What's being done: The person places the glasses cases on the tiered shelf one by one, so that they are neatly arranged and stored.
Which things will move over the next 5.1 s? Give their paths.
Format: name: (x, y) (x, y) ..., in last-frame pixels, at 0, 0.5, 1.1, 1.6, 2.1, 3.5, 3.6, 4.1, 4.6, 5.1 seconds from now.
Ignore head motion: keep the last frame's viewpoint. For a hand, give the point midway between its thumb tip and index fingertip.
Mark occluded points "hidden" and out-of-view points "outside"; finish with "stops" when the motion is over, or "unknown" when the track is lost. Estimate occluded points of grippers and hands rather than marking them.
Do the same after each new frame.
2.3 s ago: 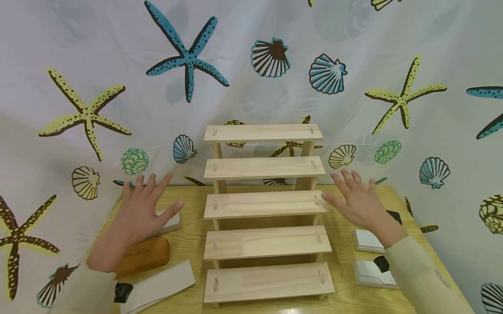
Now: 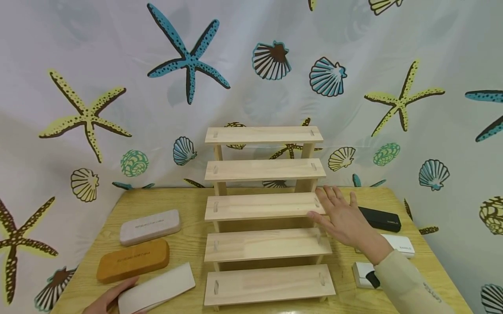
white glasses case with wavy flap: (157, 289) (157, 288) (154, 279) (146, 242) (169, 198) (249, 142) (254, 141) (275, 133) (289, 132) (291, 130)

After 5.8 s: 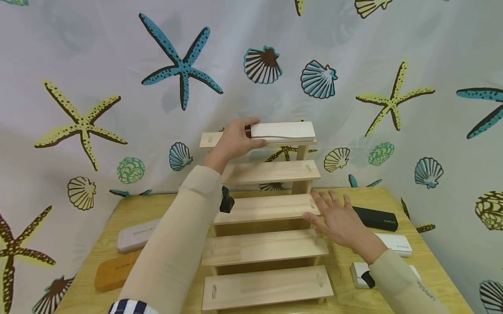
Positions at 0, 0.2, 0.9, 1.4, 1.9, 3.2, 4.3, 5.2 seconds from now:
orange-brown glasses case: (115, 271) (115, 271) (115, 271) (115, 271) (115, 271) (115, 271) (130, 266) (132, 248)
left hand: (250, 134) (250, 135) (219, 130) (176, 155) (144, 189) (117, 245) (119, 259) (115, 244)

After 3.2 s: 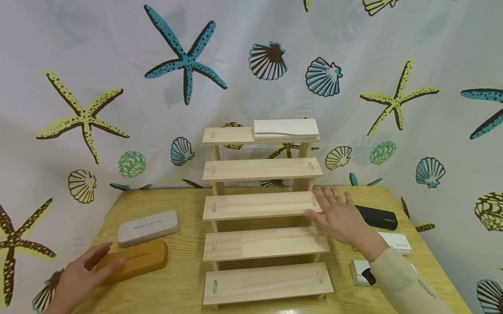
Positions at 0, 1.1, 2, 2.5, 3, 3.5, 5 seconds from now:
orange-brown glasses case: (134, 261) (132, 261) (133, 244) (138, 212) (152, 181) (167, 153) (213, 132)
left hand: (117, 240) (119, 253) (116, 238) (121, 212) (133, 183) (151, 159) (194, 138)

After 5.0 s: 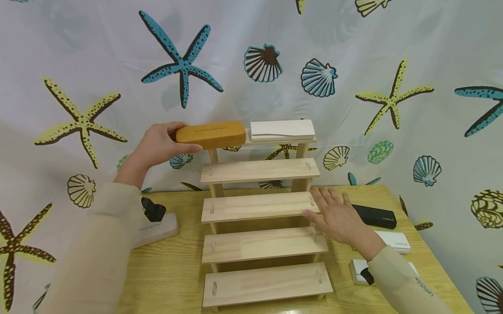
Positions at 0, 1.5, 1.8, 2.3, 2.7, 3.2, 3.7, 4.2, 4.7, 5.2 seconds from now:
orange-brown glasses case: (211, 134) (224, 132) stops
light grey rounded glasses case: (155, 230) (155, 230) (155, 230) (155, 230) (155, 230) (155, 230) (147, 228) (147, 228) (147, 229) (145, 219)
left hand: (191, 141) (188, 127) (168, 138) (145, 173) (138, 192) (138, 208) (139, 219) (134, 227) (136, 228) (134, 219)

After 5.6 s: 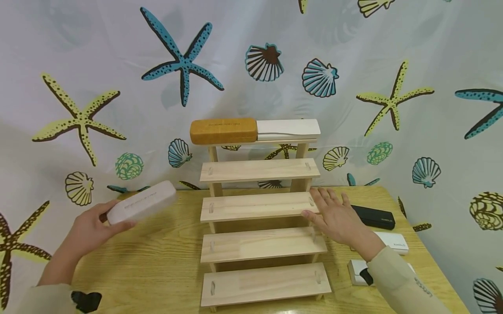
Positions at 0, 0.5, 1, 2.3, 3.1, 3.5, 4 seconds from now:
light grey rounded glasses case: (141, 204) (149, 189) (162, 176) (213, 165) (226, 166) stops
left hand: (129, 205) (134, 191) (143, 180) (190, 167) (202, 165) stops

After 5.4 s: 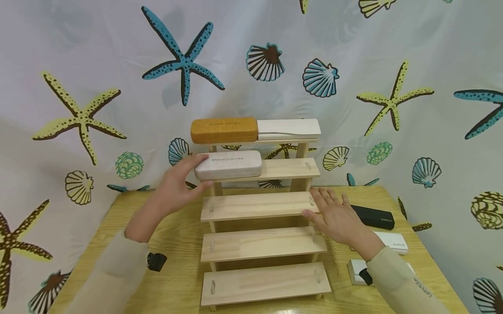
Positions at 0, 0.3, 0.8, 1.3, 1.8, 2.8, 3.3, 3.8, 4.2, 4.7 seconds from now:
white rectangular glasses case with logo: (390, 242) (390, 242) (390, 242) (390, 242) (390, 242) (390, 242) (373, 242) (369, 241) (366, 239) (359, 220)
left hand: (201, 168) (200, 176) (203, 193) (219, 206) (225, 209) (226, 211) (229, 211) (235, 211) (233, 209) unknown

